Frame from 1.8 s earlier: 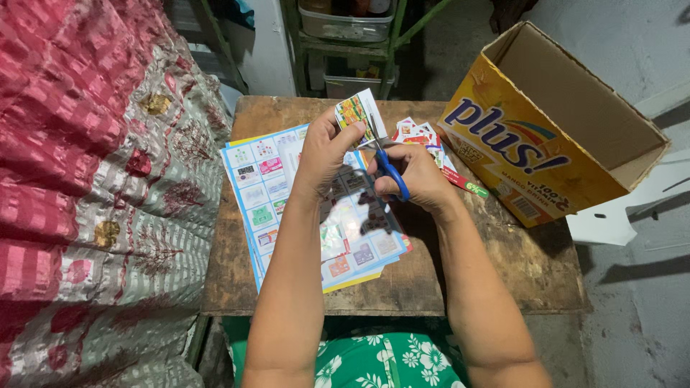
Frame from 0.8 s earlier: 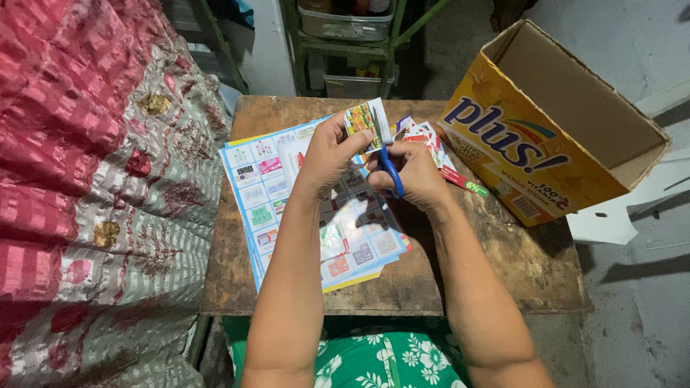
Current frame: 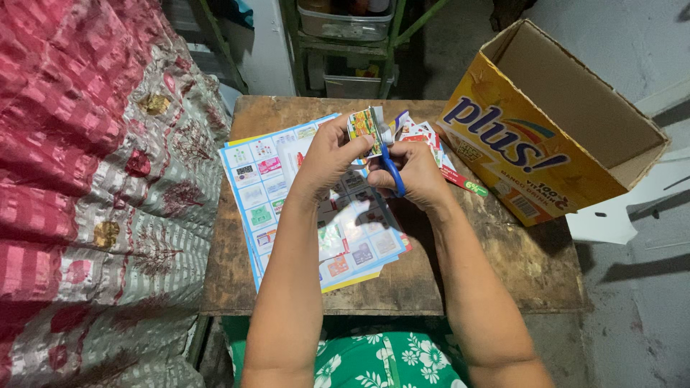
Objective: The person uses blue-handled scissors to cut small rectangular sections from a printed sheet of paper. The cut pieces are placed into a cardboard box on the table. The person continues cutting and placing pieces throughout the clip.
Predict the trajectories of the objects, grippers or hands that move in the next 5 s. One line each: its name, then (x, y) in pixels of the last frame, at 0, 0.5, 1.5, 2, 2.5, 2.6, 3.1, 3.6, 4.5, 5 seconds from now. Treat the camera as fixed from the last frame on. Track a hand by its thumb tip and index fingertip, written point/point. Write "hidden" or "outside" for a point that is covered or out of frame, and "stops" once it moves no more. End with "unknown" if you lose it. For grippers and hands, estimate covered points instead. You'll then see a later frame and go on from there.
blue-handled scissors: (387, 158) (386, 157) (401, 165) (472, 129) (474, 129) (478, 127) (440, 139) (371, 177) (389, 157) (399, 131)
small yellow-green picture cutout: (363, 129) (364, 132) (294, 121) (378, 115) (435, 152) (437, 151) (423, 153) stops
red-edged printed paper strip: hidden hidden (326, 166) (326, 166) (326, 166) (326, 166) (326, 166) (284, 160) (318, 139) (359, 132)
left hand: (371, 138)/(378, 126) (371, 141)/(377, 130) (307, 129)/(306, 129) (360, 133)/(369, 119) (414, 149)/(416, 135) (415, 148)/(415, 135) (362, 145)/(362, 131) (326, 197)/(332, 168) (316, 132)/(313, 127) (337, 148)/(325, 142)
right hand: (370, 178)/(374, 168) (370, 178)/(373, 169) (399, 195)/(394, 181) (445, 147)/(454, 140) (447, 140)/(466, 134) (450, 137)/(466, 133) (418, 153)/(433, 143) (355, 202)/(361, 165) (364, 175)/(371, 149) (376, 136)/(372, 128)

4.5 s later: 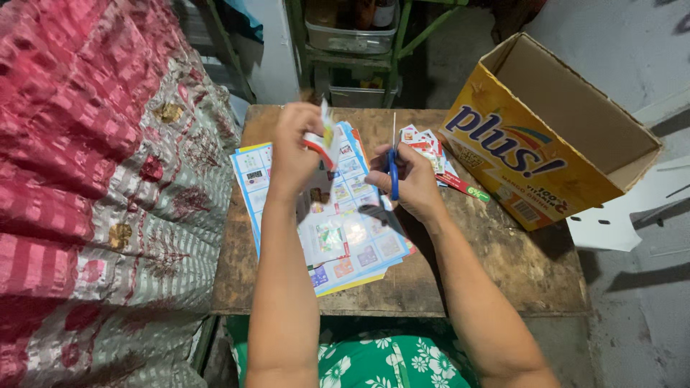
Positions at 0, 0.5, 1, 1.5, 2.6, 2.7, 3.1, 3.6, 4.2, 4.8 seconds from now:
blue-handled scissors: (392, 162) (402, 136) (380, 148) (365, 155) (385, 157) (384, 157) (390, 149) (397, 137) (384, 139) (383, 143)
red-edged printed paper strip: (325, 140) (362, 133) (351, 152) (368, 128) (352, 149) (351, 150) (362, 128) (359, 97) (347, 98) (342, 98)
left hand: (322, 138)/(320, 133) (343, 153)/(331, 147) (356, 148)/(344, 114) (367, 139)/(359, 145) (360, 154)/(349, 127) (358, 155)/(348, 129) (343, 131)/(336, 123) (383, 177)/(380, 138) (358, 106)/(363, 102) (358, 107)/(355, 103)
right hand: (368, 179)/(376, 154) (380, 141)/(377, 134) (356, 164)/(363, 152) (369, 164)/(373, 150) (386, 185)/(381, 157) (386, 185)/(381, 158) (387, 170)/(386, 144) (388, 157)/(391, 132) (376, 161)/(379, 136) (375, 165)/(377, 139)

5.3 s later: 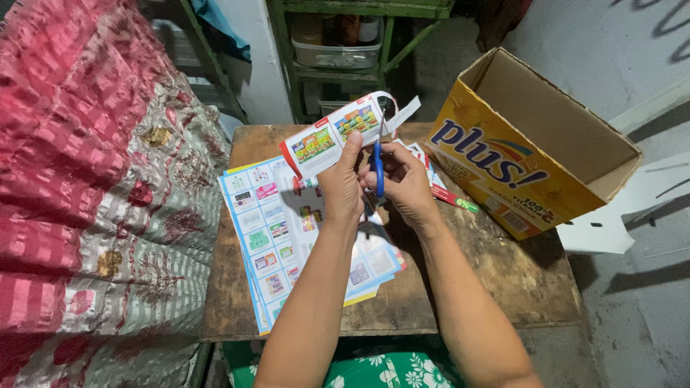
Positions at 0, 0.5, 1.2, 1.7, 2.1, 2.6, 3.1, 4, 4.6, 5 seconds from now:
blue-handled scissors: (378, 156) (378, 156) (364, 168) (373, 165) (373, 165) (371, 164) (368, 169) (373, 166) (368, 172) (369, 170)
red-edged printed paper strip: (335, 135) (334, 134) (313, 138) (324, 139) (324, 141) (323, 139) (314, 118) (321, 115) (329, 108) (327, 106)
left hand: (354, 136)/(350, 129) (353, 135)/(350, 129) (339, 131)/(333, 122) (355, 136)/(349, 132) (355, 136)/(351, 131) (353, 136)/(345, 129) (342, 131)/(339, 124) (348, 135)/(348, 126) stops
right hand: (368, 178)/(371, 151) (367, 180)/(369, 152) (360, 196)/(359, 165) (366, 188)/(365, 162) (363, 187)/(365, 161) (361, 187)/(363, 161) (361, 191)/(357, 165) (369, 189)/(364, 165) (364, 197)/(365, 174) (362, 194)/(363, 169)

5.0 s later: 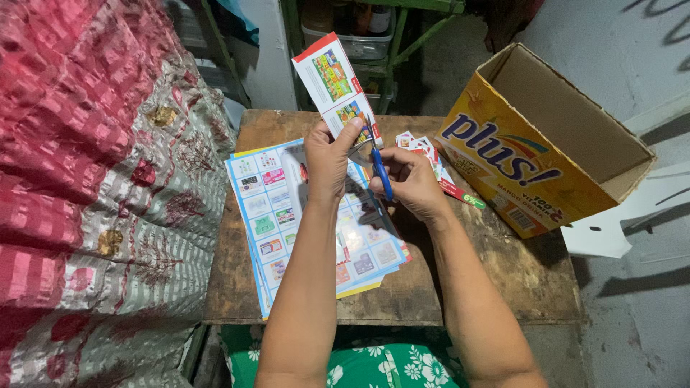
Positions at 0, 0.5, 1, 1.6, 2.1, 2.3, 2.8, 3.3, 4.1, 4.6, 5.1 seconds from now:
red-edged printed paper strip: (339, 93) (350, 95) (360, 101) (358, 101) (366, 98) (372, 103) (375, 102) (383, 117) (383, 117) (392, 116) (385, 135)
left hand: (357, 121)/(358, 115) (367, 129)/(368, 121) (369, 136)/(372, 131) (368, 136)/(371, 130) (357, 128)/(362, 123) (367, 133)/(371, 129) (356, 133)/(363, 126) (353, 123)/(356, 121) (358, 123)/(361, 119) (346, 118)/(346, 121) (338, 115)/(342, 116)

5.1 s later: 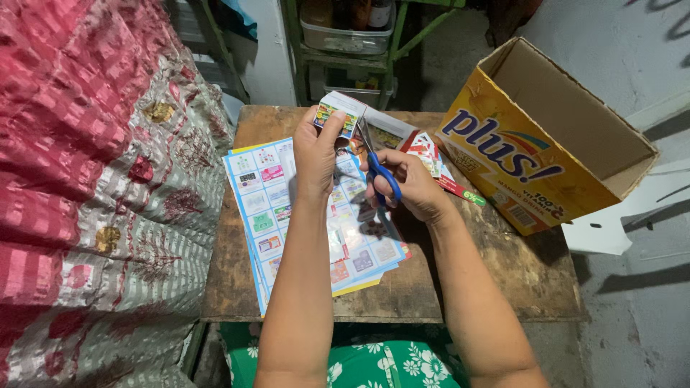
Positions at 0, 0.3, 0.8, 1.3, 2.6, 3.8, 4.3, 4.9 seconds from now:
blue-handled scissors: (374, 164) (378, 159) (378, 161) (377, 162) (382, 161) (375, 222) (439, 143) (458, 131)
red-edged printed paper strip: (386, 131) (396, 136) (398, 142) (398, 149) hidden (304, 180) stops
small multicolored picture cutout: (335, 119) (348, 127) (349, 131) (350, 126) (365, 139) (289, 112) (398, 153) (414, 159)
left hand: (339, 111)/(342, 112) (354, 122)/(358, 122) (357, 125)/(361, 125) (357, 123)/(360, 123) (371, 137)/(374, 129) (302, 115)/(299, 114) (400, 160)/(402, 155) (407, 168)/(402, 175)
right hand: (375, 183)/(365, 168) (377, 180)/(368, 161) (376, 182)/(367, 163) (375, 189)/(370, 167) (372, 181)/(371, 159) (395, 251)/(353, 219) (419, 164)/(431, 131) (435, 141)/(454, 122)

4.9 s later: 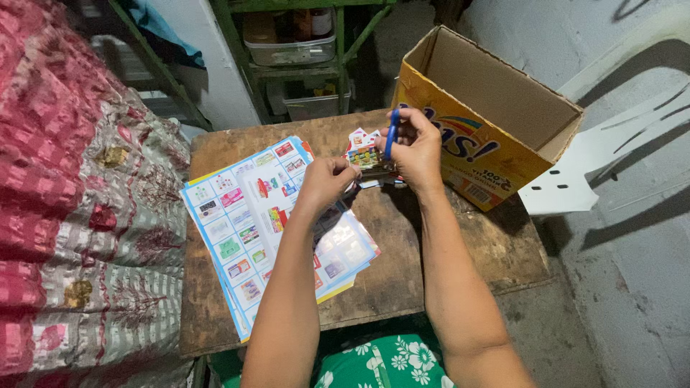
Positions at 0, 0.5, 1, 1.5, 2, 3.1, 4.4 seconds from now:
blue-handled scissors: (394, 125) (400, 119) (395, 119) (383, 128) (379, 126) (342, 148) (357, 142)
red-edged printed paper strip: (267, 202) (267, 202) (267, 202) (317, 204) (313, 184) (310, 167) (332, 171)
left hand: (356, 169)/(354, 177) (363, 170)/(357, 181) (358, 173)/(342, 187) (329, 193)/(311, 176) (304, 164)/(305, 154) (285, 148)/(272, 132) (320, 174)/(326, 164)
right hand: (375, 139)/(388, 117) (379, 134)/(394, 111) (377, 136)/(388, 115) (366, 144)/(376, 122) (361, 146)/(370, 124) (327, 169)/(332, 148) (343, 163)/(348, 140)

